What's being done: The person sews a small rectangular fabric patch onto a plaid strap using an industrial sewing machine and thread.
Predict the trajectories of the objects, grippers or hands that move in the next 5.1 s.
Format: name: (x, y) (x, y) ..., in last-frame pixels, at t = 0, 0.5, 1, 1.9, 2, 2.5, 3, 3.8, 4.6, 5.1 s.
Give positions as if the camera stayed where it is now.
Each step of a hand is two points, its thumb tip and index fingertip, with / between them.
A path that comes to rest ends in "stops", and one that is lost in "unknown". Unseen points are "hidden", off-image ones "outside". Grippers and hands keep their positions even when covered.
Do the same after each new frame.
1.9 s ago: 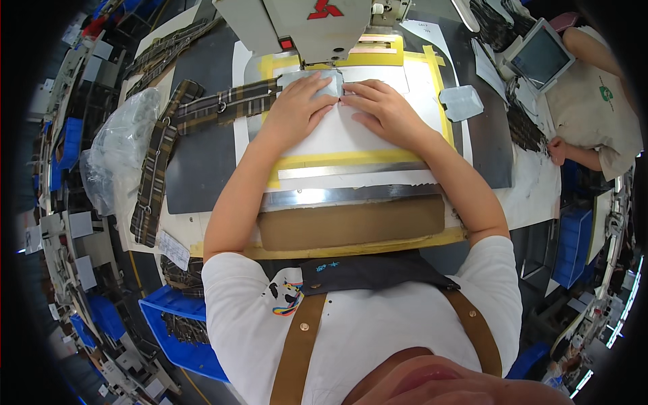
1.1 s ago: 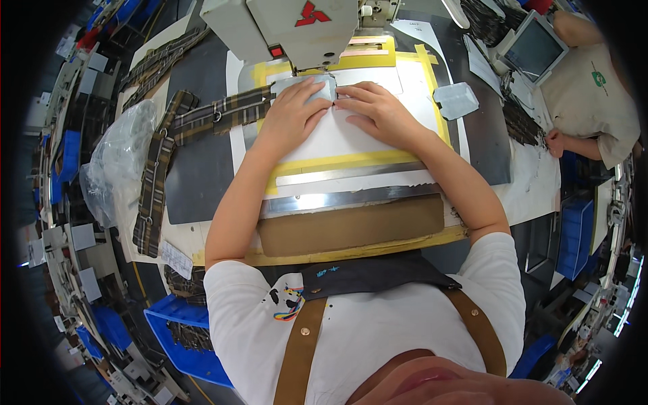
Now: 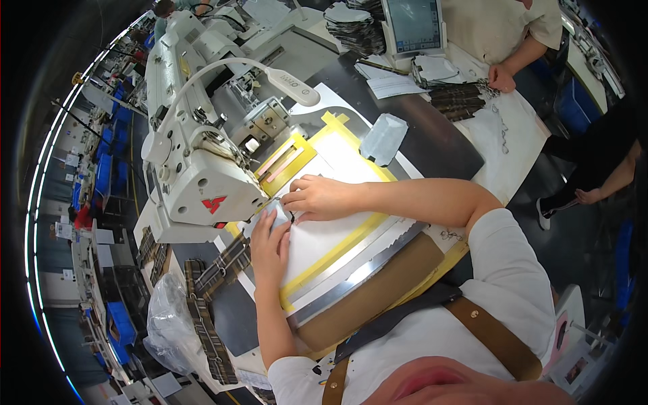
left hand: (287, 235)/(287, 225) (291, 234)/(289, 223) (294, 235)/(292, 225) (289, 231)/(287, 222) (288, 233)/(286, 224) (288, 234)/(287, 223) (291, 231)/(288, 221) (294, 231)/(284, 213) stops
right hand: (303, 222)/(289, 211) (304, 220)/(290, 208) (305, 222)/(291, 210) (300, 199)/(314, 190) (299, 220)/(311, 208) (299, 213)/(304, 205) (306, 208)/(298, 204) (308, 212)/(290, 208) (306, 212)/(286, 209) (308, 214)/(295, 213)

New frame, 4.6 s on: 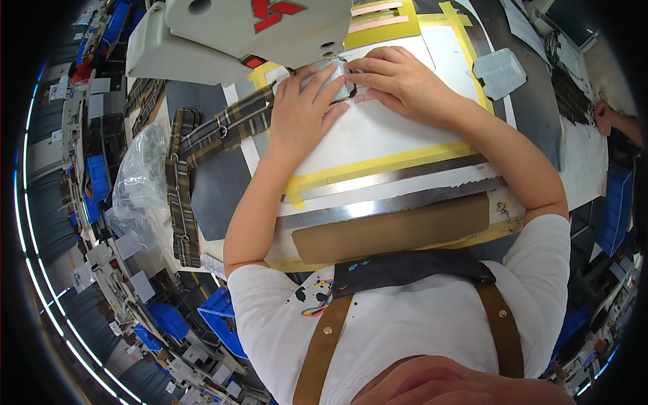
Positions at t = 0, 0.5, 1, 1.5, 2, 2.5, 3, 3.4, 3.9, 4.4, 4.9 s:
left hand: (342, 107)/(343, 79) (340, 107)/(342, 79) (342, 108)/(343, 81) (336, 109)/(343, 95) (333, 110)/(345, 97) (297, 99)/(310, 87) (298, 100)/(312, 89) (311, 103)/(314, 87) (327, 96)/(340, 78) stops
right hand: (371, 93)/(348, 78) (372, 96)/(357, 88) (377, 95)/(360, 94) (376, 96)/(361, 95) (379, 94)/(362, 95) (378, 94)/(364, 96) (378, 93)/(364, 94) (378, 96)/(364, 96) (375, 97)/(366, 96) (377, 94)/(363, 92) (366, 100)/(355, 85)

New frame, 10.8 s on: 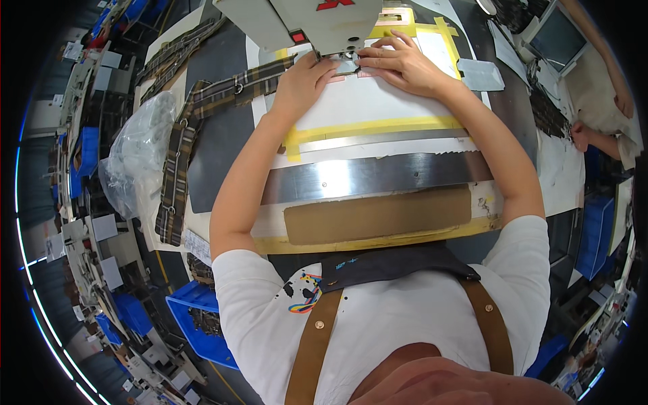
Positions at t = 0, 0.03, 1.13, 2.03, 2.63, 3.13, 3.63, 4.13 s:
right hand: (382, 70)/(360, 61) (381, 70)/(360, 61) (375, 64)/(360, 54) (380, 71)/(362, 62) (375, 81)/(361, 67) stops

